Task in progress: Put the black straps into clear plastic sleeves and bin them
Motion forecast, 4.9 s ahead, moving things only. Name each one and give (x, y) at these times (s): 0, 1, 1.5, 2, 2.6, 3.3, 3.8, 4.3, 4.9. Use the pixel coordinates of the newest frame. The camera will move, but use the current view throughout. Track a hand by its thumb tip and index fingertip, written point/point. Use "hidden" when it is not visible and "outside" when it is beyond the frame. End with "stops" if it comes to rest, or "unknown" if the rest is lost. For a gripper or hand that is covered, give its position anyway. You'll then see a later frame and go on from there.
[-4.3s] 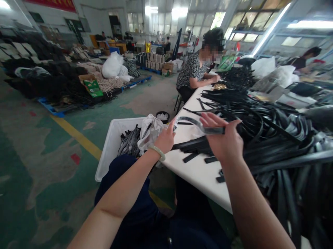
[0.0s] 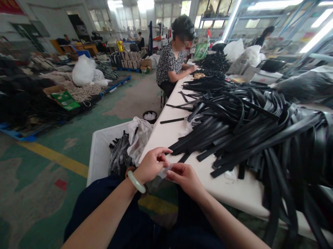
clear plastic sleeve: (163, 173) (168, 175) (171, 173) (171, 176) (170, 175) (171, 175) (172, 175) (174, 173) (176, 173)
left hand: (169, 164)/(172, 152) (176, 164)/(172, 166) (179, 163)/(177, 165) (179, 163)/(169, 164) (170, 161)/(170, 164) (173, 162)/(172, 164) (173, 161)/(171, 168) (182, 160)/(176, 161) (175, 161)/(174, 165)
right hand: (166, 172)/(165, 174) (170, 170)/(171, 174) (172, 171)/(174, 179) (172, 171)/(172, 176) (171, 169)/(171, 172) (173, 169)/(175, 174) (170, 172)/(177, 178) (177, 165)/(180, 174) (177, 167)/(176, 160)

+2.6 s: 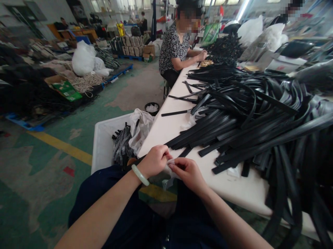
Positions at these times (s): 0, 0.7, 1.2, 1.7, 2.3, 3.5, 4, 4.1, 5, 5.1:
black strap: hidden hidden hidden hidden hidden (203, 124) (214, 129) (210, 128) (219, 128) (212, 128)
left hand: (168, 157)/(168, 160) (172, 158)/(171, 160) (172, 157)/(170, 164) (181, 157)/(175, 157) (174, 156)/(173, 161) (176, 164)/(170, 165) (177, 166)/(171, 167) (178, 167)/(171, 166) (175, 163)/(177, 168) (175, 163)/(177, 169)
right hand: (170, 165)/(169, 168) (171, 165)/(173, 170) (168, 168)/(175, 174) (176, 161)/(178, 170) (176, 163)/(175, 155) (188, 156)/(188, 155) (192, 157)/(193, 157) (190, 159)/(191, 158) (193, 155)/(191, 152) (188, 156)/(186, 155)

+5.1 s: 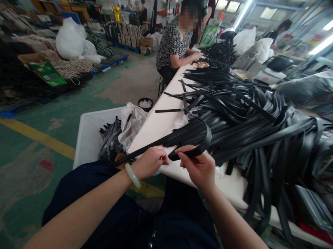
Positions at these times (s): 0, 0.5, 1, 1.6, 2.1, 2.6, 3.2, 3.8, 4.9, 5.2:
clear plastic sleeve: (162, 169) (162, 170) (164, 170) (163, 172) (156, 181) (150, 182) (146, 173) (143, 166) (148, 162) (151, 163)
black strap: (207, 128) (202, 128) (203, 128) (192, 126) (179, 131) (179, 138) (177, 141) (172, 134) (152, 156) (153, 160)
left hand: (166, 161)/(168, 166) (168, 164)/(169, 167) (169, 164)/(166, 166) (169, 166)/(168, 166) (169, 165)/(168, 167) (167, 168)/(163, 168) (167, 155)/(165, 155) (161, 147)/(156, 148) (166, 140)/(159, 142) (167, 142)/(160, 145)
right hand: (181, 154)/(178, 153) (179, 153)/(176, 152) (179, 155)/(177, 152) (173, 157)/(172, 157) (169, 157)/(169, 165) (168, 159)/(164, 158) (173, 142)/(171, 144) (169, 128)/(165, 127) (162, 132)/(155, 133) (168, 134)/(161, 132)

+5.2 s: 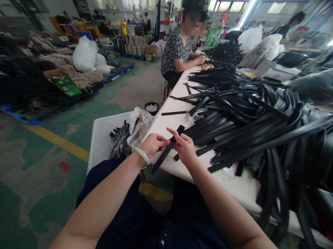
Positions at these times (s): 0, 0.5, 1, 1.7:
clear plastic sleeve: (159, 161) (172, 146) (196, 141) (198, 137)
black strap: (161, 158) (172, 146) (196, 141) (198, 137)
left hand: (173, 142)/(167, 145) (175, 165)/(177, 162) (172, 170)/(164, 175) (167, 171)/(162, 163)
right hand: (173, 134)/(167, 133) (202, 116)/(193, 120) (167, 162)/(163, 150) (174, 156)/(176, 154)

